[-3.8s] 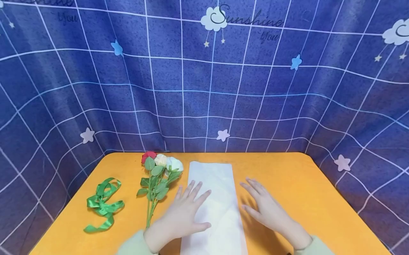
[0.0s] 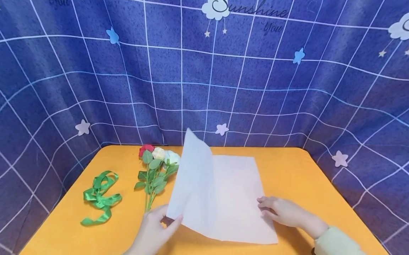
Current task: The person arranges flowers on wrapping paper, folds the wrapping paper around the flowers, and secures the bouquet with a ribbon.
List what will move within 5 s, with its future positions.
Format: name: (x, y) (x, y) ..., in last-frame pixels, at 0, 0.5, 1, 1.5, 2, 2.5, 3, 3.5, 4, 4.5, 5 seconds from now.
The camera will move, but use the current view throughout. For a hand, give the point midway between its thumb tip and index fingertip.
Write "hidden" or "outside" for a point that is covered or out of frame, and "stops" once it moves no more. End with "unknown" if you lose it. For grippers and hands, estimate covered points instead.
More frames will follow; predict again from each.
pale pink wrapping paper: (219, 196) (225, 195) (224, 196) (223, 196) (226, 197) (228, 198) (226, 198) (225, 198) (224, 198) (224, 197) (220, 198)
left hand: (177, 218) (179, 241) (171, 221) (185, 197) (189, 201) (194, 206) (195, 213) (195, 216) (189, 203) (188, 209) (187, 215)
right hand: (256, 209) (264, 204) (260, 198) (242, 208) (244, 211) (248, 208) (249, 205) (248, 202) (247, 212) (247, 211) (246, 209)

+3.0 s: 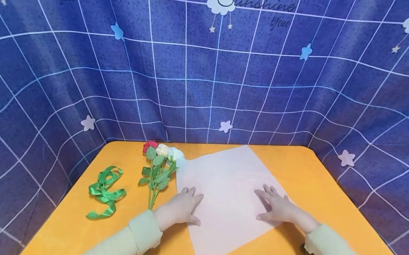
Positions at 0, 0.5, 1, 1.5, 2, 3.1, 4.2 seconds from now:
pale pink wrapping paper: (229, 196) (228, 196) (228, 196) (227, 195) (223, 196) (217, 198) (217, 201)
left hand: (198, 210) (197, 213) (192, 200) (191, 206) (190, 212) (185, 218) (178, 207)
right hand: (252, 203) (251, 200) (250, 210) (250, 209) (249, 207) (244, 204) (244, 211)

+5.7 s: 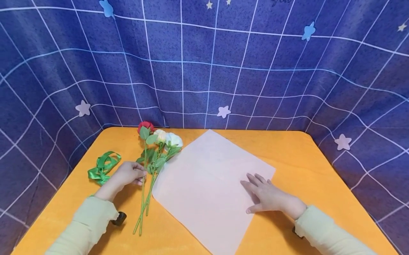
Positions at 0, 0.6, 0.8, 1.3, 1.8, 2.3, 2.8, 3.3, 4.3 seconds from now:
red rose: (145, 159) (150, 145) (159, 142) (184, 142) (202, 148) (210, 153) (211, 157) stops
left hand: (142, 173) (146, 158) (155, 156) (180, 155) (198, 161) (207, 163) (209, 168) (210, 171) (191, 161)

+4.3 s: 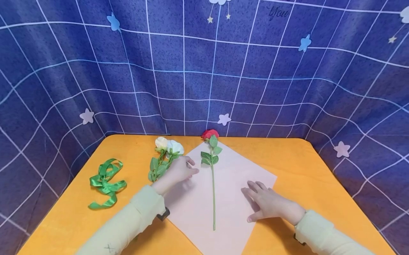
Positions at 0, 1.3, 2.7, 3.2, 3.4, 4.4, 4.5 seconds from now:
cream rose: (157, 168) (158, 168) (156, 156) (173, 152) (180, 151) (213, 159) (214, 161)
left hand: (192, 168) (150, 180) (152, 168) (168, 162) (175, 162) (208, 170) (210, 172)

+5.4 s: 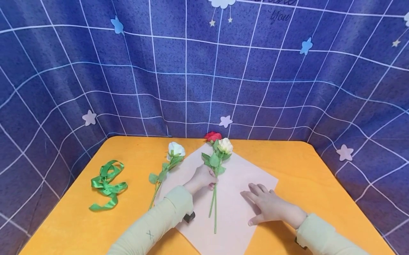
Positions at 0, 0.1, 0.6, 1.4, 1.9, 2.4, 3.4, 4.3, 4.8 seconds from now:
bluish-white rose: (165, 173) (165, 173) (165, 173) (165, 173) (165, 173) (164, 173) (160, 163) (178, 147) (194, 150)
left hand: (212, 181) (212, 181) (208, 174) (175, 166) (154, 176) (152, 190) (150, 179) (171, 161) (189, 164)

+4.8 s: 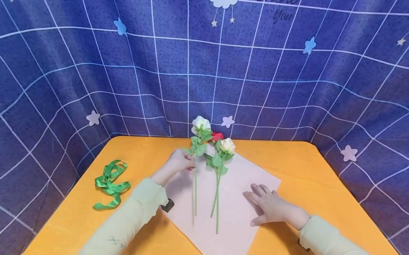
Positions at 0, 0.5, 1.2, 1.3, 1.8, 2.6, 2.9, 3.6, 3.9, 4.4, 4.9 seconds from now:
bluish-white rose: (196, 150) (208, 160) (210, 167) (210, 168) stops
left hand: (191, 165) (205, 173) (208, 178) (208, 178) (208, 179) (199, 189) (197, 214) (200, 249) (200, 237) (198, 220) (199, 216)
right hand: (243, 208) (243, 208) (243, 208) (243, 208) (243, 208) (238, 225) (238, 238) (236, 236) (237, 228) (236, 221) (231, 221)

